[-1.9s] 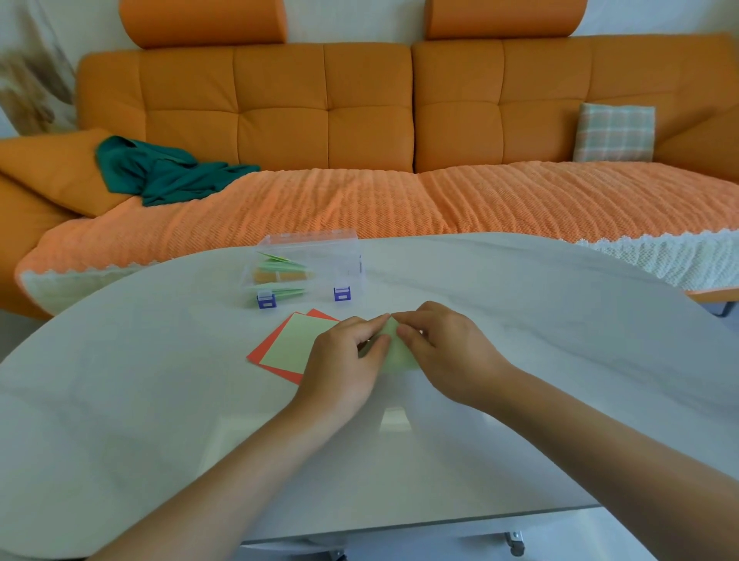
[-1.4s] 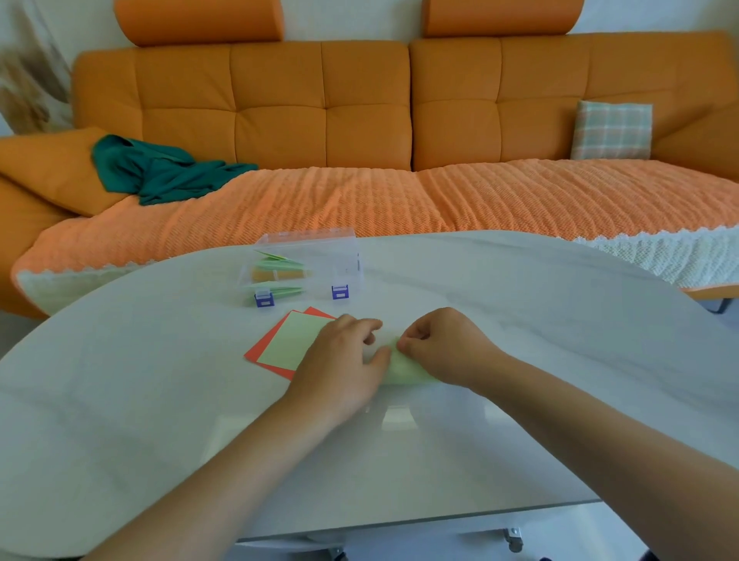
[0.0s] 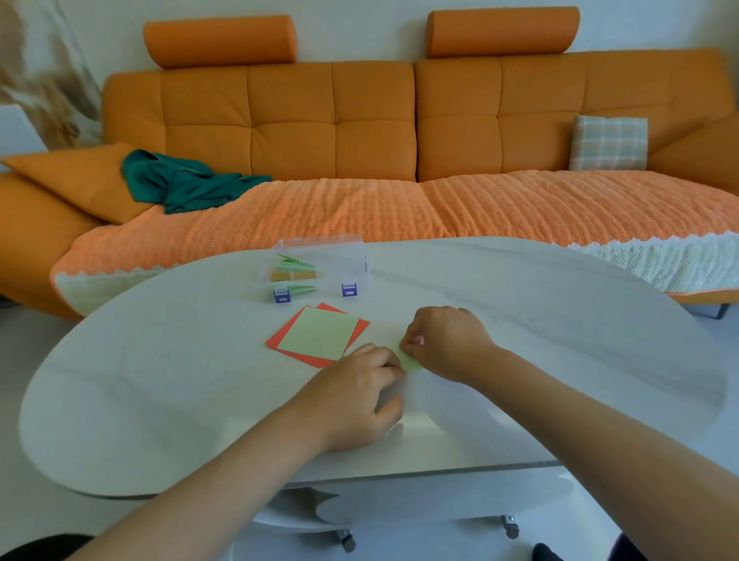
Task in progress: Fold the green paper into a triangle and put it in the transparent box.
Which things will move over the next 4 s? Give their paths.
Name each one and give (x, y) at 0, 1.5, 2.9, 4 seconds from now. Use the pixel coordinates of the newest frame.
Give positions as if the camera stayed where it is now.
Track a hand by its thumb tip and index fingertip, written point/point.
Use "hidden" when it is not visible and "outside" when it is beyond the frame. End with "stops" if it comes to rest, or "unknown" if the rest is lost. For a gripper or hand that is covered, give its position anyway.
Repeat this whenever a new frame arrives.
light green paper sheet: (404, 360) (389, 363) (400, 359) (379, 350)
left hand: (401, 395)/(406, 378) (350, 390)/(345, 395) (378, 374)/(377, 370) (375, 325)/(371, 336)
right hand: (412, 339)/(413, 353) (424, 376)/(424, 389) (428, 356)/(422, 355) (389, 322)/(388, 331)

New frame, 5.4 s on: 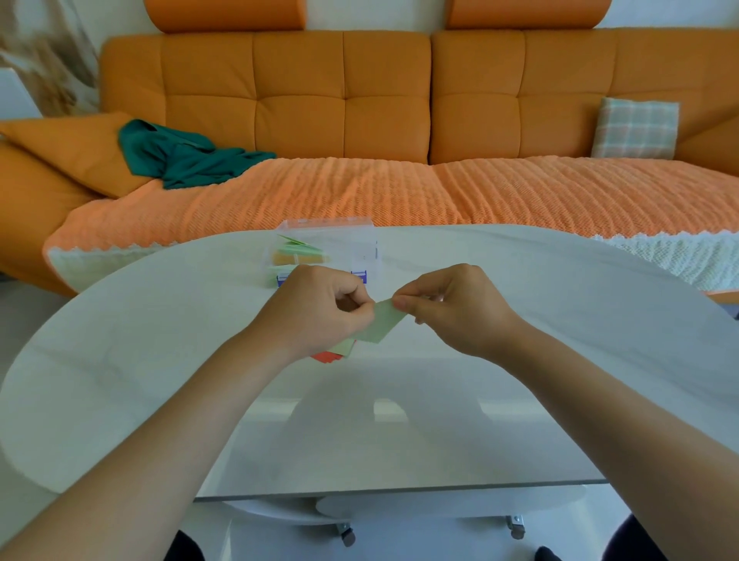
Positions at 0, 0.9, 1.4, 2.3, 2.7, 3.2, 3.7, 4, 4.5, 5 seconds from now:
light green paper sheet: (379, 320) (384, 339) (390, 314) (383, 304) (391, 310) (398, 315) (403, 356) (402, 359) (411, 362) (411, 362)
left hand: (369, 309)/(370, 322) (379, 318)/(381, 323) (379, 313)/(379, 318) (381, 296)/(384, 298) (381, 299)/(382, 307) (376, 300)/(382, 292) (385, 337)/(392, 339) (385, 339)/(391, 338) (379, 358)/(409, 362) (406, 369)/(424, 358)
right hand: (398, 297)/(390, 304) (396, 309)/(389, 272) (413, 294)/(399, 264) (397, 301)/(402, 306) (403, 296)/(399, 303) (405, 299)/(405, 307) (400, 340)/(406, 343) (398, 344)/(406, 345) (406, 345)/(406, 346) (417, 354)/(421, 352)

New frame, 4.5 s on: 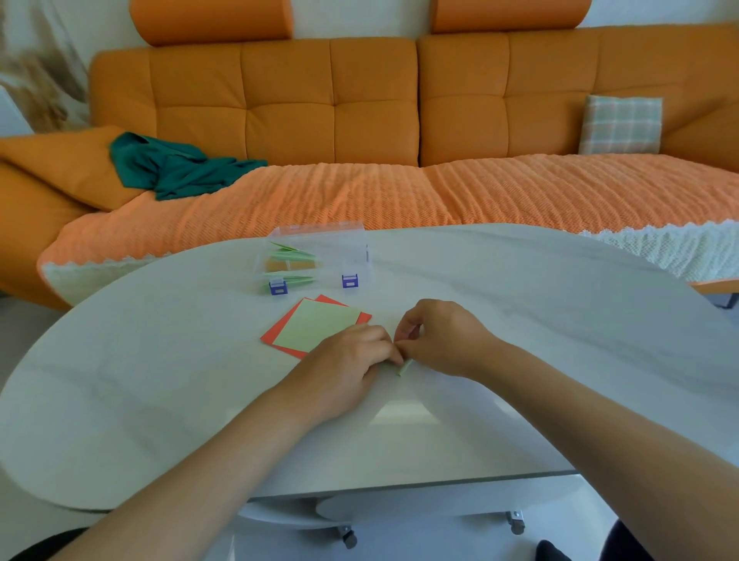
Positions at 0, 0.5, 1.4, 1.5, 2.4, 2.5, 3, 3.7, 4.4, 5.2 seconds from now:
light green paper sheet: (403, 362) (403, 362) (413, 346) (414, 345) (408, 356) (407, 355) (406, 348) (387, 353) (380, 335) (369, 331)
left hand: (371, 360)/(401, 363) (398, 369)/(415, 357) (403, 379)/(413, 363) (410, 376)/(420, 356) (397, 398)/(405, 383) (403, 394)/(404, 378) (394, 360)/(402, 348) (389, 365)/(393, 349) (374, 315)/(381, 322) (354, 311)/(353, 326)
right hand: (397, 346)/(398, 347) (409, 354)/(412, 352) (446, 325)/(444, 331) (432, 329)/(434, 329) (426, 346)/(425, 339) (426, 345)/(423, 339) (413, 359)/(403, 345) (397, 353)/(406, 355) (396, 320)/(394, 328) (412, 314)/(413, 325)

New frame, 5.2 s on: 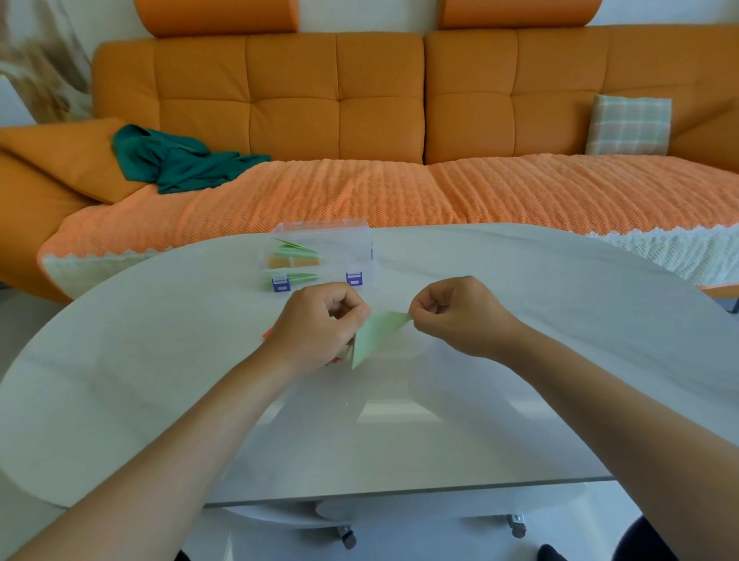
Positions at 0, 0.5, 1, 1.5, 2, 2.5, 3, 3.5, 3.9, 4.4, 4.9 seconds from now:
light green paper sheet: (374, 331) (376, 336) (377, 333) (374, 314) (386, 331) (403, 306) (359, 303) (297, 238) (284, 268) (272, 270) (291, 278)
left hand: (359, 310)/(358, 325) (368, 313)/(374, 326) (355, 318)/(362, 334) (365, 298)/(372, 302) (380, 311)/(386, 322) (346, 312)/(349, 326) (337, 298)/(338, 304) (248, 266)/(246, 250) (255, 277)/(256, 259) (256, 282)/(256, 258) (283, 298)/(286, 287)
right hand: (418, 314)/(419, 325) (392, 311)/(397, 325) (397, 306)/(395, 316) (401, 300)/(402, 315) (389, 301)/(389, 312) (407, 279)/(404, 287) (371, 302)/(369, 310) (312, 231)/(316, 229) (292, 260)/(298, 260) (292, 257)/(275, 273) (308, 299)/(293, 292)

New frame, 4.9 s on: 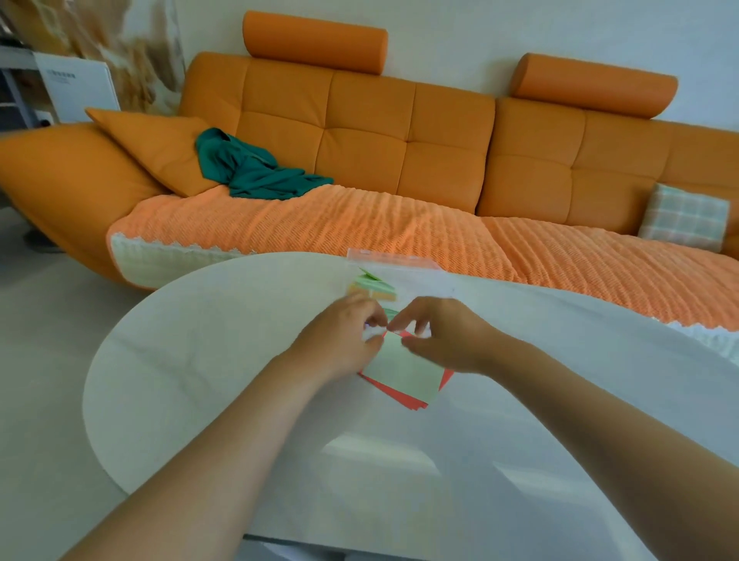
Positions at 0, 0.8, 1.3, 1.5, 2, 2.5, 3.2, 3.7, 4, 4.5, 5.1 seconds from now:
light green paper sheet: (405, 368) (408, 365) (409, 361) (411, 352) (427, 361) (489, 399) (493, 385) (482, 378) (479, 379) (478, 381) (486, 391)
left hand: (381, 331)/(383, 321) (410, 380)/(409, 346) (415, 371)/(402, 351) (415, 356)/(404, 356) (433, 369)/(434, 369) (477, 408)/(488, 418) (505, 380)/(506, 388) (492, 365)/(500, 347) (491, 363)/(498, 346) (492, 365)/(500, 348) (496, 369)/(503, 354)
right hand: (406, 337)/(390, 326) (418, 394)/(414, 348) (427, 402)/(418, 351) (439, 370)/(424, 351) (448, 379)/(454, 374) (527, 386)/(521, 401) (526, 372)/(519, 381) (513, 369)/(508, 380) (512, 366)/(500, 380) (514, 368)/(490, 377) (510, 368)/(510, 377)

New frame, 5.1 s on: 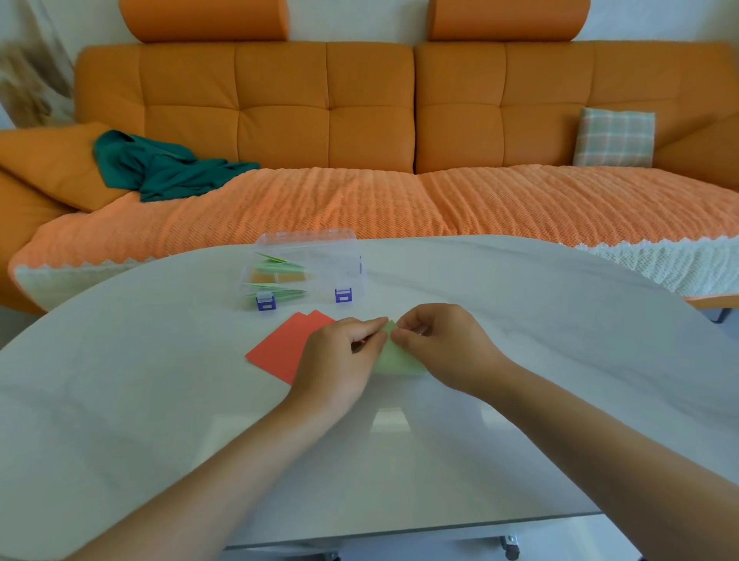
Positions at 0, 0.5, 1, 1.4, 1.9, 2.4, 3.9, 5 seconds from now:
light green paper sheet: (395, 353) (398, 370) (397, 377) (406, 376) (403, 378) (401, 376) (395, 374) (373, 371)
left hand: (381, 331)/(389, 315) (401, 372)/(404, 359) (408, 388)/(407, 373) (412, 419)/(407, 392) (415, 438)/(408, 398) (405, 418)/(401, 407) (385, 421)/(383, 392) (369, 345)/(367, 351)
right hand: (395, 327)/(396, 336) (407, 350)/(408, 366) (402, 354)/(396, 360) (417, 356)/(409, 376) (408, 367)/(397, 373) (428, 402)/(410, 398) (439, 387)/(435, 392) (386, 344)/(383, 351)

